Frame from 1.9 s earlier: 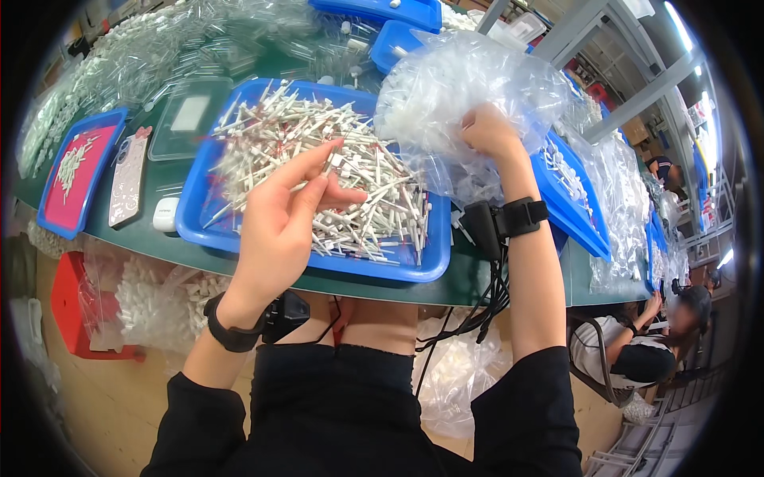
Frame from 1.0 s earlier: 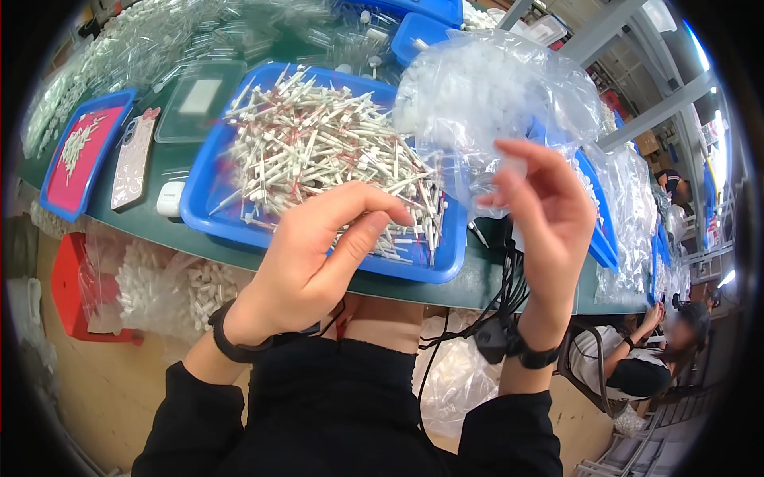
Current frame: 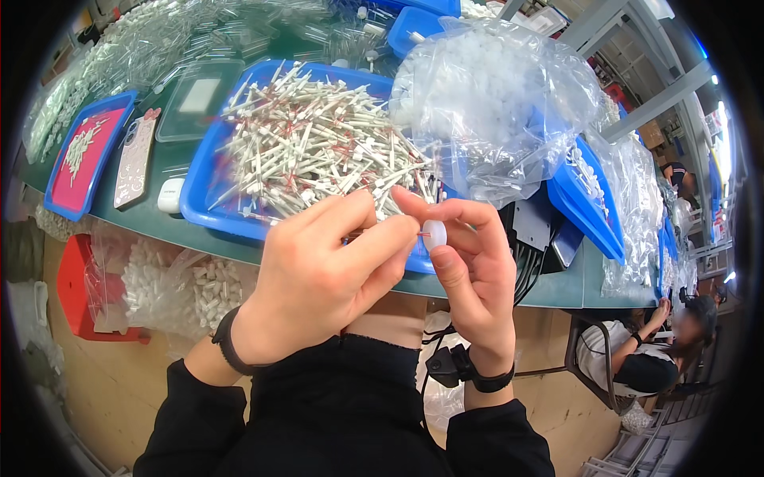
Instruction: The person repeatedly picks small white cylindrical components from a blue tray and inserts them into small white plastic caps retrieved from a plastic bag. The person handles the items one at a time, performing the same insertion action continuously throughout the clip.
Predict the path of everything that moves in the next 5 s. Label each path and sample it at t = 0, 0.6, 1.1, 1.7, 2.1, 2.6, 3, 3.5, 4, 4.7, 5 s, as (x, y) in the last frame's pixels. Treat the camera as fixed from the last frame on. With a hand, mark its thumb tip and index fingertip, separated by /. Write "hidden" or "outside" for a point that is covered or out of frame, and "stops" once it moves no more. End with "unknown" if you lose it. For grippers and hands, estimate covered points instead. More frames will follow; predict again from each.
small white plastic cap: (434, 235) (423, 240) (422, 245) (505, 234) hidden hidden hidden hidden hidden hidden hidden
thin white cylindrical component with wires: (420, 234) (393, 237) (406, 245) (469, 224) hidden hidden hidden hidden hidden hidden hidden
small white plastic cap: hidden hidden hidden hidden hidden hidden hidden (461, 192) (444, 212) (427, 225) (429, 227)
thin white cylindrical component with wires: hidden hidden hidden hidden hidden hidden (396, 154) hidden hidden hidden (403, 229)
left hand: (390, 240)/(400, 231) (394, 246)/(414, 198) (377, 251)/(390, 238) (376, 225)/(387, 201) (394, 212)/(420, 196) (421, 217)/(440, 208) (405, 173)/(413, 155) (385, 211)/(404, 196) (396, 225)/(412, 212) (397, 240)/(406, 224) (398, 240)/(409, 203)
right hand: (428, 252)/(430, 208) (412, 257)/(423, 219) (411, 264)/(420, 227) (507, 251)/(524, 216) (607, 186)/(615, 187) (488, 110)/(486, 100) (496, 124)/(495, 121) (451, 202)/(454, 163) (459, 221)/(437, 182) (420, 241)/(423, 197) (421, 241)/(433, 203)

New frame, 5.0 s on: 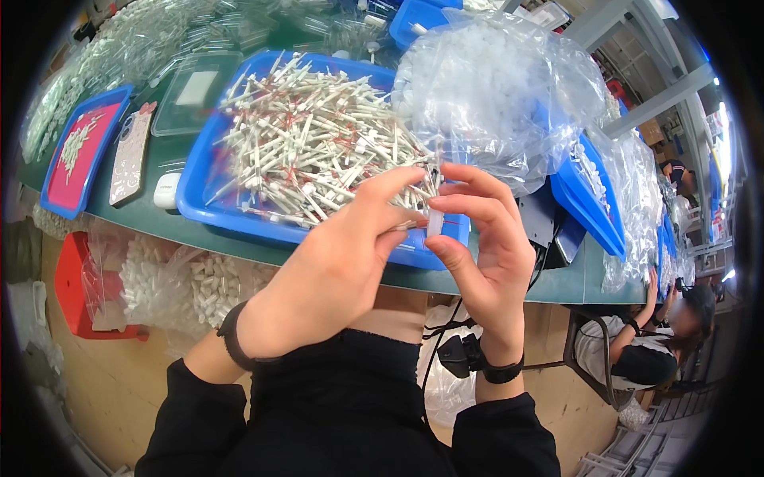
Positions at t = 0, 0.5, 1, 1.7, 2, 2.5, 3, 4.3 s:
small white plastic cap: (434, 223) (423, 237) (413, 241) hidden hidden hidden hidden hidden
left hand: (403, 236)/(415, 198) (379, 243)/(396, 230) (371, 255)/(395, 229) (364, 215)/(383, 192) (372, 209)/(388, 185) (406, 212)/(428, 163) (374, 206)/(402, 203) (409, 233)/(419, 225)
right hand: (427, 237)/(439, 198) (421, 250)/(423, 217) (416, 254)/(417, 223) (609, 180)/(615, 173) (569, 179)/(580, 163) (450, 211)/(460, 220) (482, 107)/(497, 107) (457, 248)/(452, 205)

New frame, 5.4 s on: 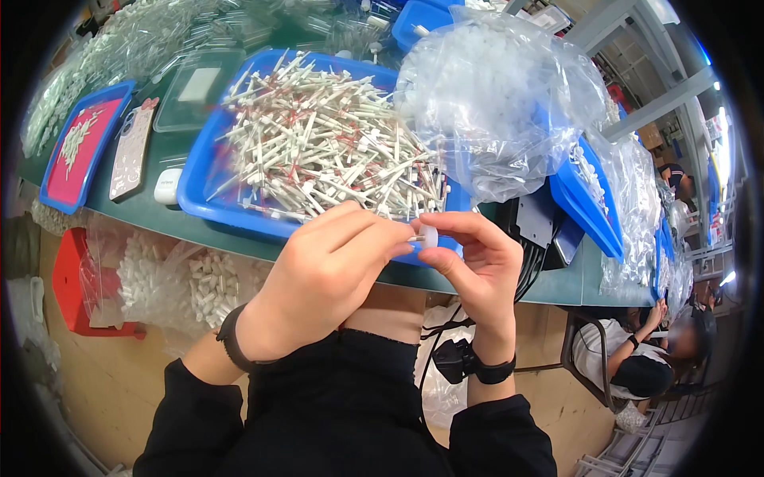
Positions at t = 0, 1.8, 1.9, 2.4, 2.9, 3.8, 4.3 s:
small white plastic cap: hidden hidden hidden (509, 101) (453, 210) (440, 219) (423, 230)
thin white cylindrical component with wires: hidden hidden hidden (376, 199) (395, 209) (427, 225) hidden
left hand: (388, 243)/(405, 231) (336, 152)/(342, 144) (329, 157)/(329, 146) (358, 205)/(378, 200) (385, 192)/(371, 255) (402, 235)/(409, 233) (387, 240)/(397, 225)
right hand: (419, 253)/(426, 219) (524, 95)/(516, 81) (496, 109)/(490, 99) (504, 117)/(513, 92) (452, 226)/(458, 184) (442, 232)/(437, 190) (411, 248)/(422, 205)

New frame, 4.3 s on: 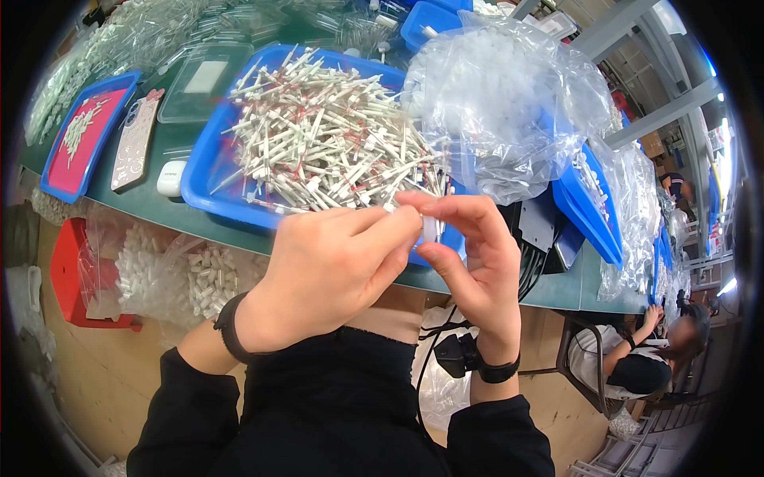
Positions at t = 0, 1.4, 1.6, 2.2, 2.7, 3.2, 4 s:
small white plastic cap: (429, 230) (419, 248) (430, 250) hidden hidden hidden hidden
thin white cylindrical component with wires: hidden hidden hidden (310, 186) hidden hidden (436, 219)
left hand: (392, 238)/(402, 224) (370, 252)/(402, 241) (378, 247)/(402, 231) (293, 186)/(309, 177) (323, 168)/(342, 153) (347, 181)/(354, 164) (410, 218)/(421, 213)
right hand: (416, 247)/(428, 205) (409, 261)/(421, 232) (434, 259)/(450, 228) (624, 177)/(632, 185) (503, 106)/(498, 97) (492, 108)/(495, 108) (459, 216)/(451, 177)

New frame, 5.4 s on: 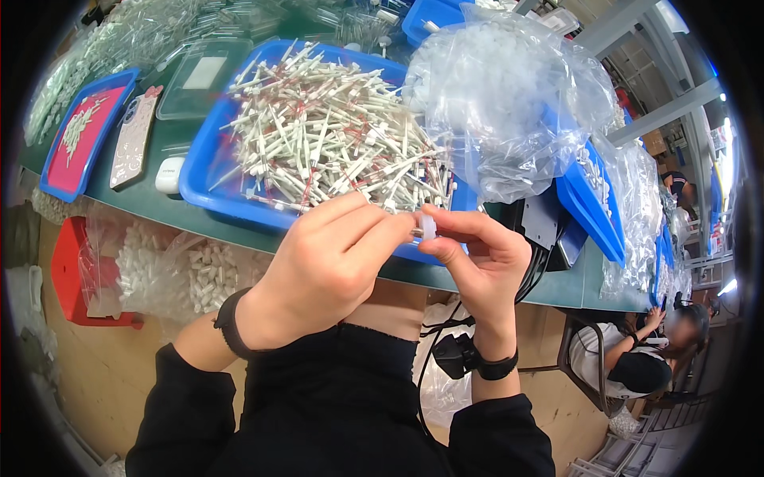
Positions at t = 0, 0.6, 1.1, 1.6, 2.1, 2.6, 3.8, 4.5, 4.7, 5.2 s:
small white plastic cap: (427, 228) (424, 237) (430, 255) (430, 249) (441, 249) hidden hidden hidden hidden hidden
thin white cylindrical component with wires: (415, 233) (415, 238) (420, 256) hidden hidden hidden hidden hidden hidden hidden
small white plastic cap: hidden hidden hidden hidden hidden hidden hidden (460, 194) (450, 202) (435, 216)
thin white cylindrical component with wires: hidden hidden hidden hidden hidden hidden (334, 178) (408, 199) (429, 205) (422, 215)
left hand: (378, 237)/(404, 222) (381, 243)/(405, 226) (380, 253)/(413, 241) (380, 254)/(410, 236) (407, 257)/(425, 240) (350, 177)/(344, 162) (332, 174)/(353, 152) (391, 203)/(399, 217) (400, 214)/(410, 215) (396, 223)/(403, 217)
right hand: (422, 241)/(427, 207) (421, 245)/(430, 218) (419, 265)/(433, 234) (420, 260)/(432, 231) (434, 265)/(444, 228) (635, 188)/(644, 185) (496, 124)/(497, 118) (470, 211)/(463, 167) (462, 213)/(444, 167) (432, 234)/(432, 188)

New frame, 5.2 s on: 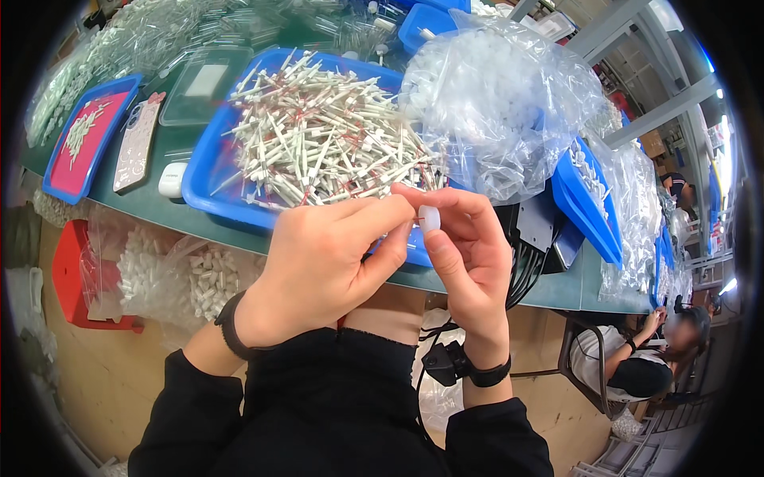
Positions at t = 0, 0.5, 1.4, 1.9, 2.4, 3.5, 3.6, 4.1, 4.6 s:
small white plastic cap: (429, 219) (420, 235) (412, 253) (419, 259) hidden hidden hidden hidden hidden
thin white cylindrical component with wires: (417, 218) (394, 228) hidden hidden hidden hidden hidden hidden hidden
left hand: (392, 226)/(398, 221) (385, 230)/(398, 215) (378, 247)/(389, 247) (367, 254)/(400, 253) (331, 173)/(344, 146) (293, 169)/(300, 157) (292, 150)/(298, 140) (361, 184)/(377, 178) (407, 231)/(417, 224)
right hand: (426, 237)/(426, 192) (415, 249)/(421, 217) (403, 263)/(412, 231) (410, 271)/(421, 238) (625, 205)/(633, 188) (479, 118)/(497, 107) (483, 121)/(503, 113) (500, 146)/(506, 115) (440, 261)/(459, 215)

